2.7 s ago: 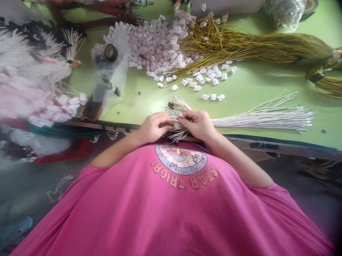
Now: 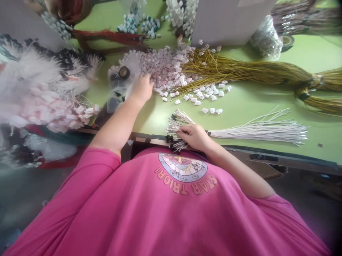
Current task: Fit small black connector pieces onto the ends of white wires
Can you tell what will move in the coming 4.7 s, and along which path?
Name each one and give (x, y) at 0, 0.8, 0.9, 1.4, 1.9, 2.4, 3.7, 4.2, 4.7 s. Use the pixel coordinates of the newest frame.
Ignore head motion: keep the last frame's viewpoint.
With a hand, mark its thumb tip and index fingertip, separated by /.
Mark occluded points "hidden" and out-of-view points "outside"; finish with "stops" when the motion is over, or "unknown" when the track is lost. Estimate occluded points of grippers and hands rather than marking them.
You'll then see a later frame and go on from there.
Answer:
small black connector: hidden hidden hidden (154, 125) (157, 125) (173, 132) (171, 140) hidden hidden
small black connector: hidden hidden (152, 82) (157, 117) (153, 116) (153, 116) (153, 116) (154, 115) (173, 128)
left hand: (152, 84)/(152, 79) (150, 84)/(152, 81) (150, 85)/(151, 82) (155, 118)/(157, 117) (156, 126)/(157, 126) (173, 133)/(171, 131) (170, 147)/(172, 145) (154, 117)/(155, 117) (173, 130)/(173, 128)

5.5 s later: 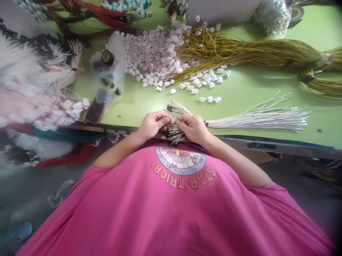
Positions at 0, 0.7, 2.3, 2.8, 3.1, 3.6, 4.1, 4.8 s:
clear plastic bag: (108, 73) (108, 73) (108, 70) (108, 68) (108, 66) (109, 64) (108, 69) (108, 69)
handful of black connectors: hidden hidden hidden hidden hidden (122, 91) (136, 97) (135, 98)
left hand: (172, 120)/(170, 121) (172, 124)/(171, 122) (125, 83)/(115, 73) unknown

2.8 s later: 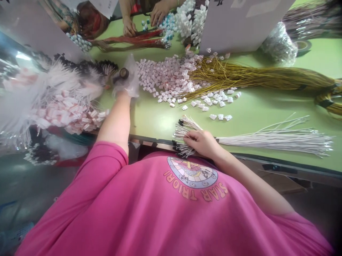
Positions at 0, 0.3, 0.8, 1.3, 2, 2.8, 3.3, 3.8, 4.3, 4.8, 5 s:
handful of black connectors: hidden hidden (139, 105) (151, 110) (151, 112) (148, 111) stops

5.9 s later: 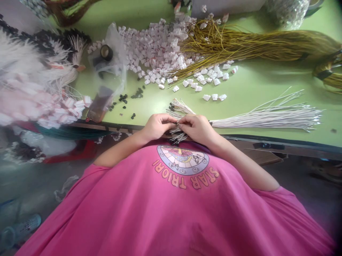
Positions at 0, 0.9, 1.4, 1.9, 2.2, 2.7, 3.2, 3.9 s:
bundle of white wires: (240, 122) (237, 122) (232, 124) stops
left hand: (178, 125)/(178, 123) (170, 138)/(172, 134) (166, 140)/(171, 138) (174, 116)/(177, 116) (175, 114)/(177, 114) (176, 116)/(178, 111) (178, 110)/(179, 110) (181, 107)/(183, 105)
right hand: (181, 125)/(177, 127) (179, 124)/(179, 127) (178, 121)/(175, 123) (180, 125)/(179, 124) (179, 125)/(179, 127) (176, 130)/(179, 126) (177, 126)/(177, 126) (180, 125)/(181, 128)

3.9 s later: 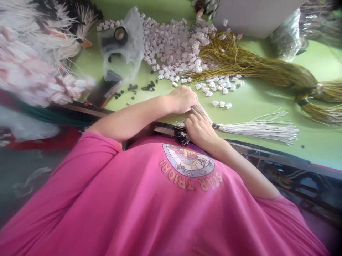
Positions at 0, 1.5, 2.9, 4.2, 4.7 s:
left hand: (190, 108)/(191, 106) (141, 87)/(143, 86) (181, 118)/(180, 114) (179, 121)/(182, 121) (178, 130)/(179, 130)
right hand: (188, 124)/(187, 127) (184, 120)/(190, 123) (187, 116)/(190, 122) (184, 119)/(188, 124) (183, 119)/(186, 124)

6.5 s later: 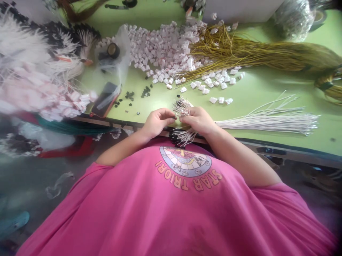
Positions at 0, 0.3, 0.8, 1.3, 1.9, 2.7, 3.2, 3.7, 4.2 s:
left hand: (176, 121)/(174, 117) (176, 120)/(174, 117) (174, 117)/(172, 115) (174, 118)/(172, 115) (174, 118)/(173, 115) (176, 118)/(174, 115) (178, 119)/(176, 117) (175, 125)/(175, 124) (137, 115)/(138, 113)
right hand: (181, 119)/(187, 122) (180, 119)/(186, 122) (179, 118)/(183, 122) (181, 117)/(180, 116) (180, 119)/(187, 122) (179, 116)/(185, 120) (179, 116)/(182, 120) (181, 114)/(184, 117) (182, 118)/(187, 121)

